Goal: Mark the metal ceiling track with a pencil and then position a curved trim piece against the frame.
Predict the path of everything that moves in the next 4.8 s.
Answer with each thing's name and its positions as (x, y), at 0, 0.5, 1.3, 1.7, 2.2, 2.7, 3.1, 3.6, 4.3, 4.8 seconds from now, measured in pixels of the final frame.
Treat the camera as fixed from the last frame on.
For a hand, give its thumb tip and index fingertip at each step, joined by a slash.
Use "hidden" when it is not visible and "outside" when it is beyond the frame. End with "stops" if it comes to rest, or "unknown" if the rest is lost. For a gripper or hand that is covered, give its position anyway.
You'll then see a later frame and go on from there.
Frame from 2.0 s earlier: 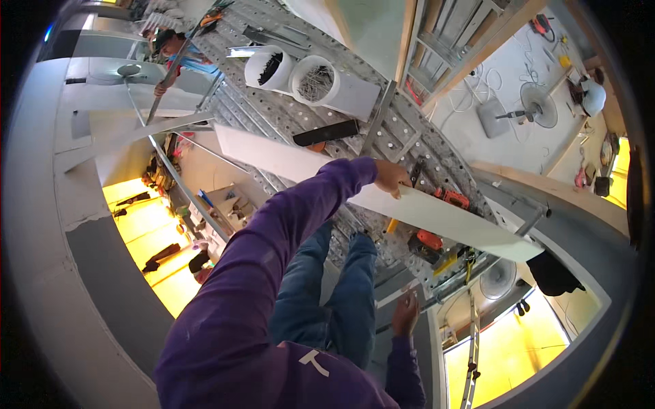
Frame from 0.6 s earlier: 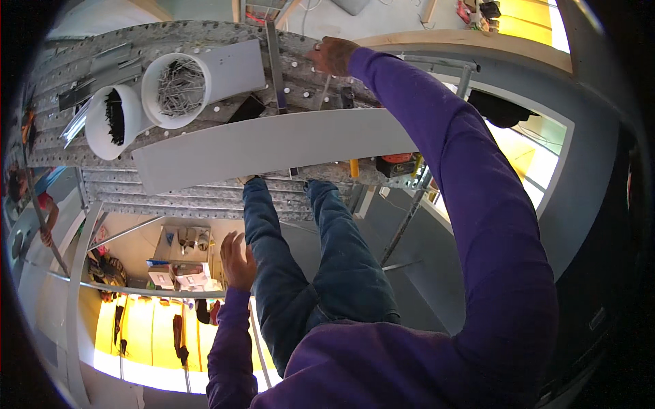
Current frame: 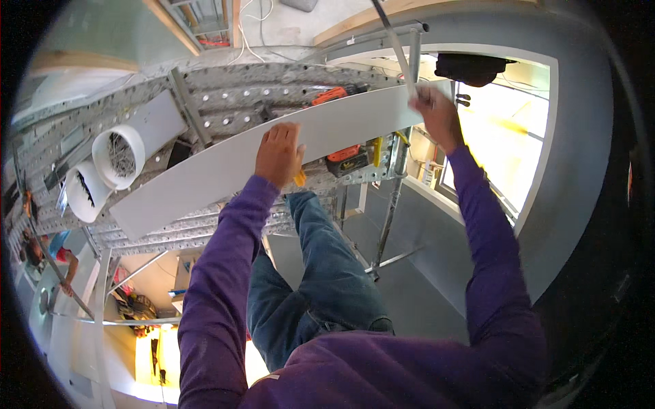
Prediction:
long white board strip: (292, 140) (326, 114) (317, 113) (323, 109) (319, 109) (322, 112) (328, 125) (324, 143) (247, 117) (237, 117)
thin hand saw with pale handle: (397, 49) (412, 136) (362, 103) (360, 105) (338, 79) (348, 99) (361, 131) (365, 160) (266, 138) (252, 139)
left hand: (302, 149)/(301, 128) (341, 90)/(326, 92) (331, 86)/(324, 89) (335, 83)/(324, 86) (330, 78)/(322, 82) (332, 85)/(324, 87) (342, 120)/(337, 104) (341, 149)/(338, 141) (244, 132)/(238, 128) (234, 137)/(227, 128)
right hand: (412, 99)/(415, 94) (424, 190)/(422, 188) (375, 131)/(375, 116) (373, 142)/(375, 116) (352, 112)/(349, 87) (361, 130)/(357, 107) (370, 158)/(372, 139) (374, 186)/(374, 165) (293, 171)/(290, 154) (278, 183)/(271, 148)

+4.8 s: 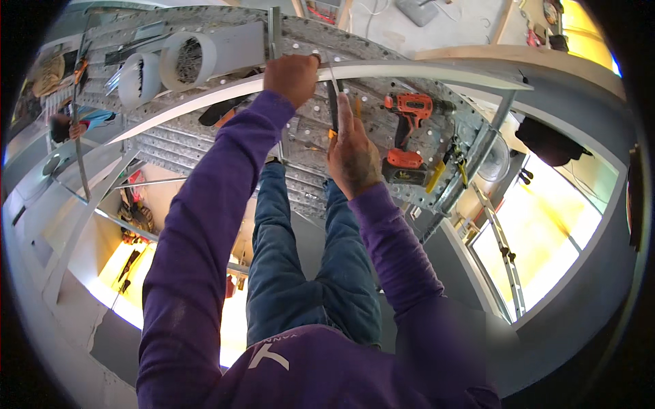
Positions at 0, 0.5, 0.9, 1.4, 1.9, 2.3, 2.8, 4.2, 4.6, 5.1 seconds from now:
long white board strip: (322, 72) (302, 80) (301, 80) (306, 81) (309, 121) (290, 133) (260, 140) (261, 158) (254, 154) (260, 133)
thin hand saw with pale handle: (334, 80) (347, 86) (330, 52) (333, 51) (358, 87) (335, 80) (313, 67) hidden hidden hidden
black trowel with orange handle: (221, 111) (221, 111) (221, 111) (221, 111) (221, 111) (216, 105) (201, 119) (71, 212) (59, 197) (60, 193)
left hand: (313, 77)/(311, 66) (307, 72)/(306, 71) (304, 80)/(305, 78) (302, 79)/(304, 75) (332, 125)/(326, 114) (216, 113)/(200, 100) (187, 133)/(175, 112) (67, 213)/(78, 220) (53, 197)/(62, 202) (52, 192)/(61, 198)
right hand: (335, 138)/(348, 97) (336, 116)/(351, 84) (341, 84)/(353, 61) (338, 96)/(346, 72) (367, 109)/(372, 96) (361, 111)/(363, 94) (334, 105)/(337, 86) (352, 134)/(370, 102) (339, 134)/(355, 105) (354, 82)/(372, 59)

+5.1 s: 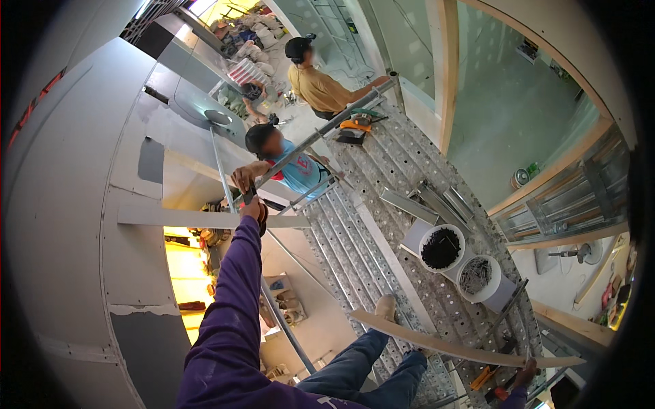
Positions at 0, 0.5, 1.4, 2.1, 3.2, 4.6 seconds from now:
long white board strip: (466, 353) (469, 351) (498, 359) (510, 338) (506, 339) (502, 340)
thin hand saw with pale handle: hidden hidden (506, 353) (514, 328) (522, 345) (517, 349)
long metal track piece: (509, 305) (504, 310) (495, 320) (497, 322) (484, 330) (484, 330)
left hand: (255, 194)/(252, 208) (368, 229)/(353, 209) (488, 336)/(482, 332) (492, 335)/(487, 329) (504, 343)/(510, 333) (505, 339)/(506, 331)
right hand: (525, 362)/(534, 355) (513, 359)/(521, 354) (513, 365)/(518, 360) (519, 338)/(523, 334) (512, 364)/(519, 357) (508, 365)/(518, 352)

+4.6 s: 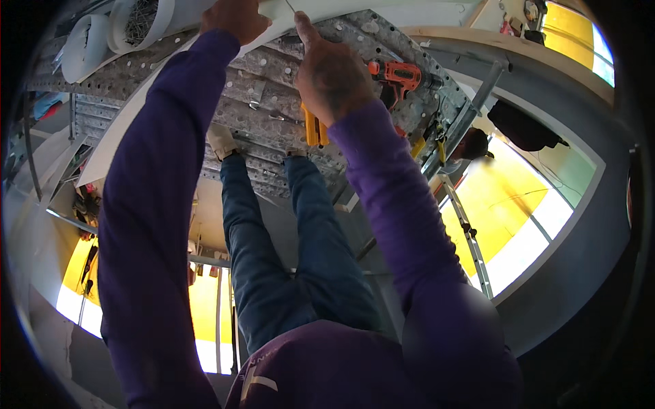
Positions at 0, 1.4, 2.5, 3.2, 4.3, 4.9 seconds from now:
long white board strip: (261, 26) (281, 16) (309, 8) (298, 9) (304, 8) (281, 14)
thin hand saw with pale handle: (292, 8) (361, 27) (343, 3) (342, 15) (339, 6) (371, 92)
left hand: (266, 17)/(255, 6) (272, 26)/outside (309, 5)/outside (301, 10)/outside (303, 7)/outside (277, 15)/(267, 14)
right hand: (315, 62)/(309, 14) (383, 107)/(386, 56) (360, 66)/(359, 16) (365, 72)/(361, 32) (359, 55)/(354, 22) (387, 148)/(385, 101)

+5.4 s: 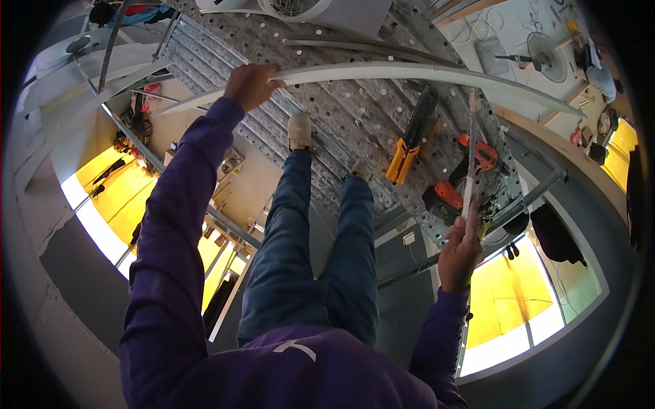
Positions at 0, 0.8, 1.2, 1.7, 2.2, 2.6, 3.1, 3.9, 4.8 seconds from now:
long white board strip: (384, 70) (440, 68) (465, 83) (460, 82) (453, 75) (454, 75) (450, 78) (456, 75) (473, 83)
thin hand saw with pale handle: (471, 169) (484, 101) (485, 111) (485, 117) (486, 101) (485, 89) (478, 108) (479, 97) (499, 121)
left hand: (282, 83)/(279, 72) (317, 63)/(317, 46) (460, 82)/(469, 68) (460, 79)/(470, 70) (449, 76)/(451, 58) (451, 74)/(453, 58) (447, 74)/(447, 63) (456, 72)/(454, 58) (453, 77)/(481, 73)
right hand: (459, 222)/(474, 197) (477, 145)/(492, 120) (475, 151)/(489, 127) (474, 167)/(489, 139) (473, 146)/(489, 117) (472, 127)/(486, 98) (468, 159)/(481, 131) (468, 138)/(482, 109) (488, 170)/(504, 141)

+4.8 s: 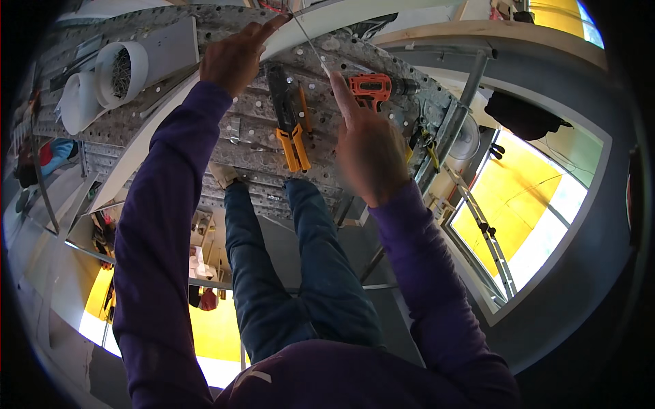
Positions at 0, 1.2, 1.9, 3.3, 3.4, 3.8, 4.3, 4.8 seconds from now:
long white board strip: (285, 36) (268, 44) (245, 51) (116, 137) (119, 133) (136, 129) (144, 137) (133, 146)
thin hand saw with pale handle: (317, 56) (291, 30) (281, 51) (114, 163) (118, 159) (115, 172) (125, 181) (108, 168)
left hand: (261, 48)/(282, 19) (257, 50)/(263, 20) (245, 54)/(262, 18) (108, 155)/(102, 148) (110, 156)/(104, 148) (116, 155)/(111, 143) (122, 162)/(116, 151) (117, 165)/(110, 156)
right hand: (348, 123)/(341, 73) (318, 79)/(310, 38) (317, 102)/(289, 56) (129, 202)/(115, 178) (134, 199)/(120, 176) (140, 203)/(119, 181) (153, 217)/(134, 192) (132, 199)/(115, 173)

